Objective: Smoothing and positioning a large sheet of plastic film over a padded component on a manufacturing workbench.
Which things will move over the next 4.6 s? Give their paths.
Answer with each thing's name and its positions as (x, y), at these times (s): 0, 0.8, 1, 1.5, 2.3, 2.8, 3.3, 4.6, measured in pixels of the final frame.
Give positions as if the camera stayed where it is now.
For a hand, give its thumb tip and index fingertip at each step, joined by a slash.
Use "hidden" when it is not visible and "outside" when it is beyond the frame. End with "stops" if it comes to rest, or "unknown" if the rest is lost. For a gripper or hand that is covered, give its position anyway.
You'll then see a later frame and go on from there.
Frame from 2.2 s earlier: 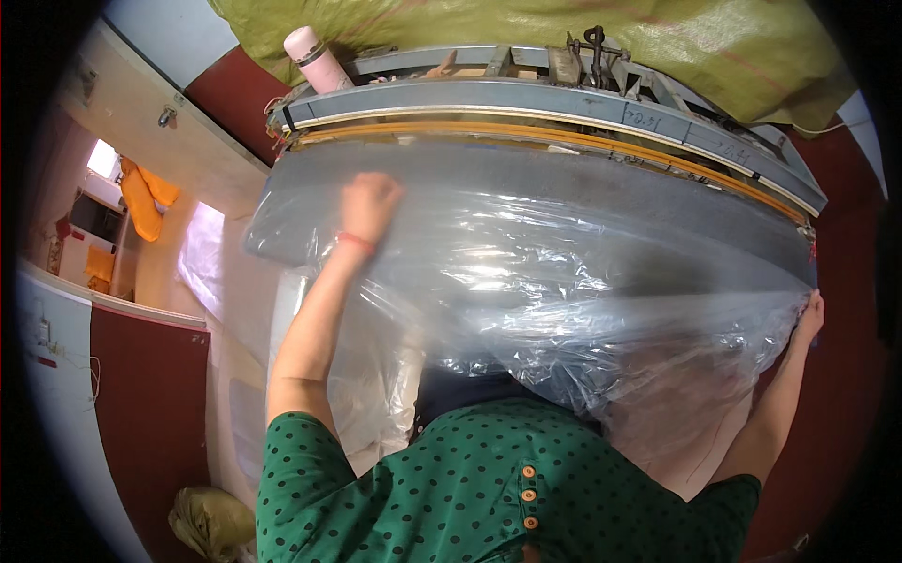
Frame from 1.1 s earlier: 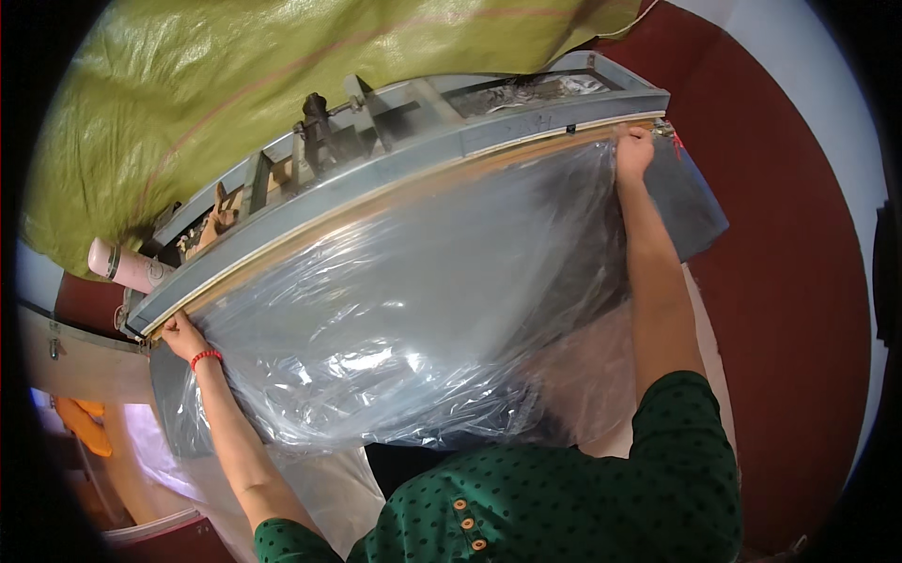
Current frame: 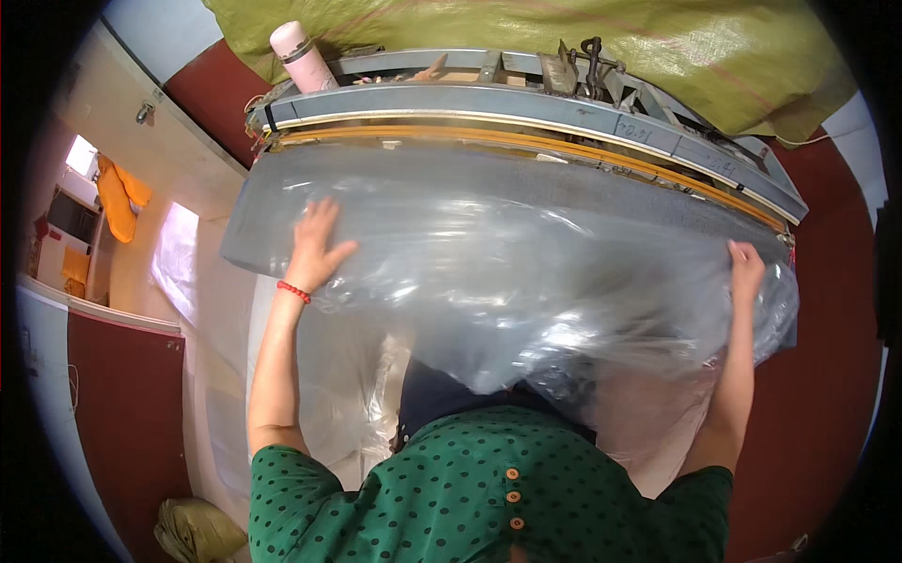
clear plastic film sheet: (528, 289) (562, 307) (574, 301) (544, 280) (566, 278) (561, 254) (565, 252) (656, 384)
left hand: (346, 244)/(335, 208) (458, 342)/(463, 329) (385, 299)/(394, 293) (340, 218)/(324, 197) (362, 160)/(358, 165) (318, 134)/(319, 143) (308, 142)/(304, 143) (553, 356)/(563, 343)
right hand: (728, 240)/(730, 245) (764, 271)/(767, 278) (765, 272)/(768, 280) (765, 273)/(767, 281) (782, 275)/(779, 280) (751, 204)/(750, 212) (767, 221)/(769, 221) (708, 406)/(712, 418)

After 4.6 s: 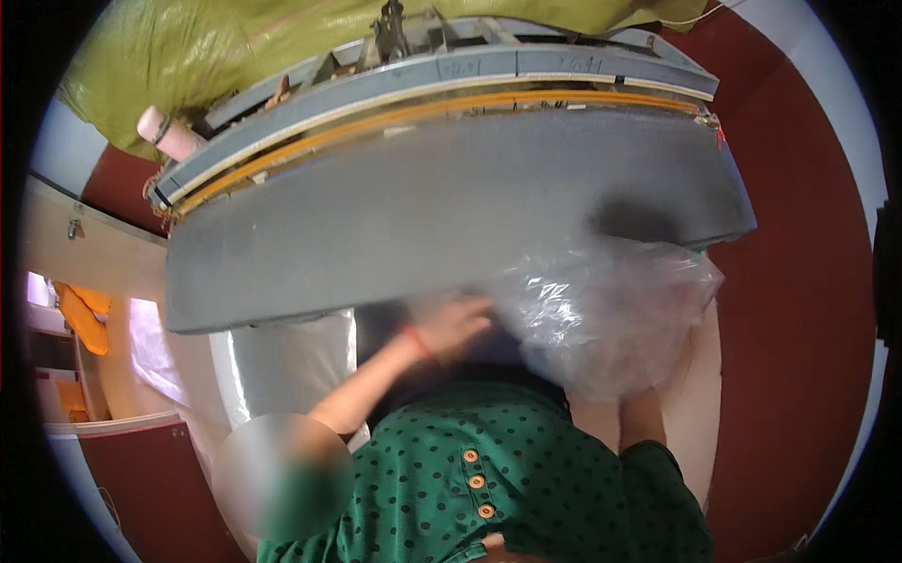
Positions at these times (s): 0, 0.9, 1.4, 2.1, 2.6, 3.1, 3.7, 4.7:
long clear plastic film sheet: (289, 363) (279, 407) (265, 423) (234, 426) (253, 423) (284, 403) (277, 400) (415, 360)
left hand: (482, 321)/(490, 304) (269, 341)/(263, 335) (270, 400)/(271, 398) (351, 363)/(340, 350) (340, 341)/(339, 334) (361, 367)/(362, 366) (359, 354)/(365, 351) (303, 372)/(308, 361)
right hand: (678, 318)/(687, 329) (666, 315)/(667, 303) (490, 320)/(480, 303) (386, 352)/(394, 357) (378, 399)/(363, 388) unknown

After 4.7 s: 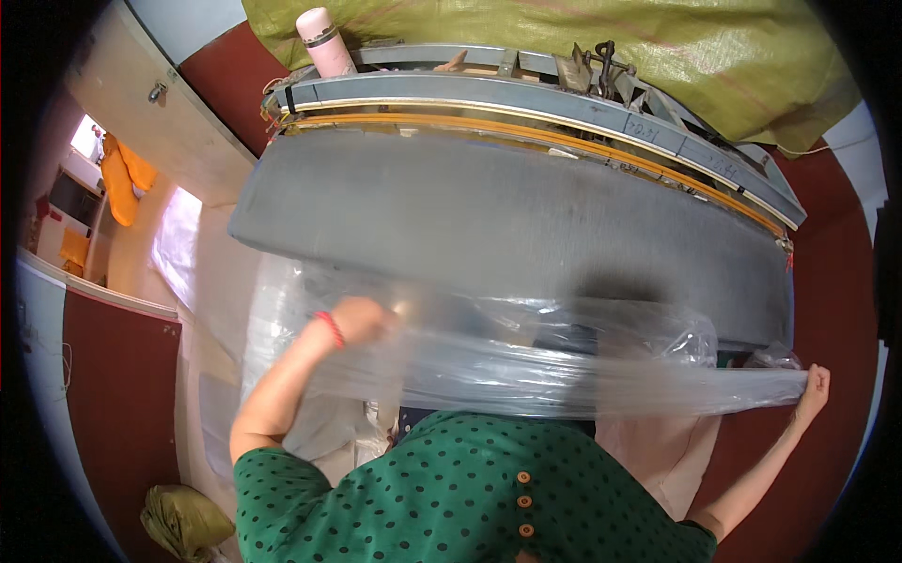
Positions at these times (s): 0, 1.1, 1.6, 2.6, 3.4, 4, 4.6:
long clear plastic film sheet: (507, 359) (564, 266) (554, 285) (343, 322) (355, 320) (353, 318) (360, 311)
left hand: (375, 330)/(384, 322) (322, 163)/(314, 147) (271, 173)/(261, 157) (265, 481)/(260, 487) (286, 477)/(272, 500) (277, 518)/(271, 522) (274, 482)/(274, 489)
right hand: (812, 364)/(811, 368) (799, 265)/(808, 264) (738, 302)/(758, 292) (687, 176)/(698, 153) (685, 194)/(693, 170) (684, 200)/(689, 176) (682, 205)/(688, 178)

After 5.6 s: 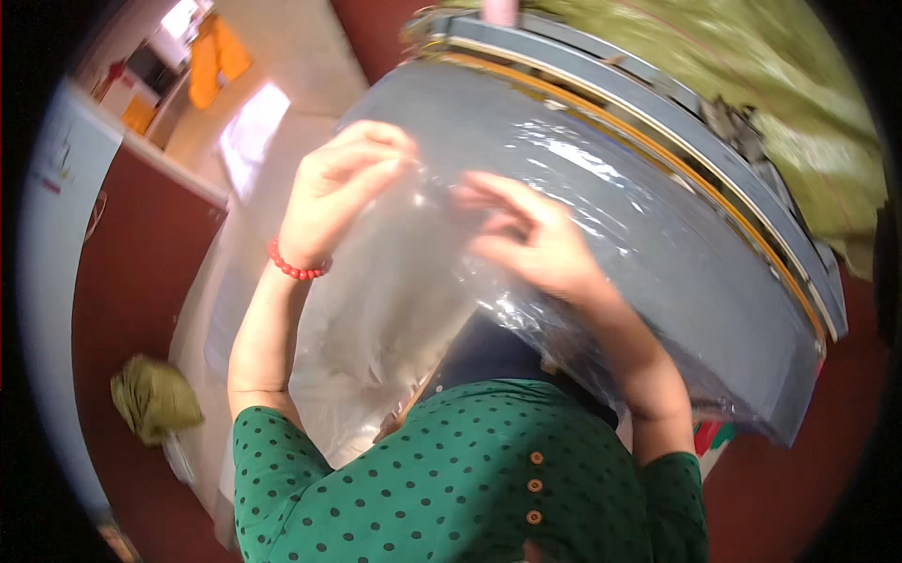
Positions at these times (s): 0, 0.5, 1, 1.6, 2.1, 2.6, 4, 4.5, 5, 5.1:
long clear plastic film sheet: (493, 260) (595, 279) (672, 334) (683, 328) (691, 331) (677, 328) (623, 285) (568, 232) (557, 254) (560, 255)
left hand: (395, 170)/(405, 171) (416, 59)/(415, 68) (556, 126)/(559, 125) (527, 122)/(530, 119) (528, 119)/(532, 116) (522, 116)/(526, 111) (504, 153)/(520, 150) (395, 47)/(402, 27) (460, 121)/(458, 96) (467, 111)/(461, 90)
right hand: (484, 248)/(484, 185) (712, 390)/(716, 384) (796, 405)/(786, 407) (796, 398)/(798, 393) (802, 407)/(811, 398) (769, 416)/(779, 411) (799, 348)/(799, 351) (806, 379)/(805, 384) (806, 390)/(805, 395) (807, 396)/(807, 398)

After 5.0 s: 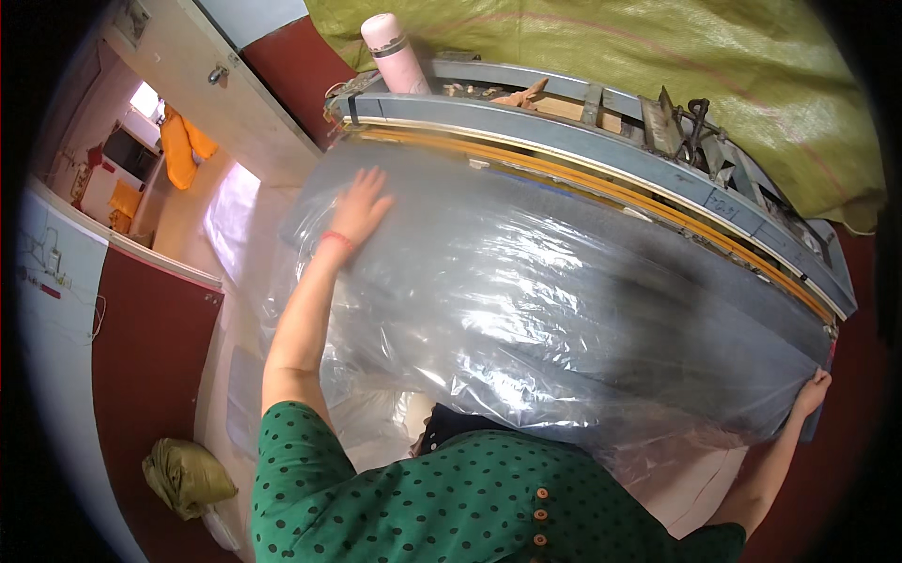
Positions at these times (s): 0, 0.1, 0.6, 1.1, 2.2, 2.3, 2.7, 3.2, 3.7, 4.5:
long clear plastic film sheet: (514, 317) (517, 318) (527, 339) (537, 338) (633, 320) (637, 318) (614, 321) (543, 330) (521, 345) (523, 326)
left hand: (389, 202)/(383, 175) (395, 189)/(386, 166) (413, 190)/(400, 156) (415, 187)/(408, 176) (354, 139)/(361, 141) (349, 142)/(357, 139) (386, 144)/(385, 139) (446, 193)/(441, 203) (463, 231)/(462, 223) (244, 150)/(231, 137)
right hand: (821, 370)/(821, 374) (824, 376)/(824, 377) (823, 422)/(823, 418) (822, 421)/(822, 419) (835, 319)/(831, 319) (836, 322)/(831, 321) (836, 337)/(835, 335) (658, 260)/(683, 219) (607, 264)/(608, 265) (819, 395)/(816, 398)

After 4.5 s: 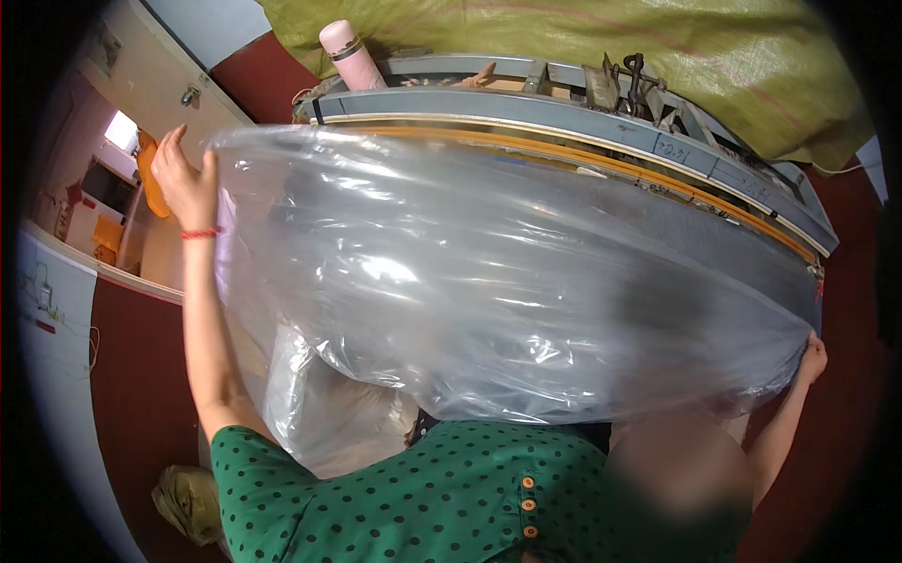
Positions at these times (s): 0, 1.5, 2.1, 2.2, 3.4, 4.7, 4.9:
long clear plastic film sheet: (486, 289) (544, 296) (586, 281) (586, 280) (513, 283) (555, 311) (556, 313)
left hand: (212, 158)/(199, 147) (412, 150)/(412, 148) (343, 130)/(342, 140) (341, 131)/(340, 141) (342, 209)/(329, 190) (483, 222)/(473, 191) (480, 194)/(469, 180)
right hand: (814, 334)/(812, 337) (838, 357)/(832, 349) (797, 248)/(797, 254) (798, 249)/(798, 255) (693, 235)/(696, 239) (791, 323)/(792, 332) (793, 324)/(793, 333)

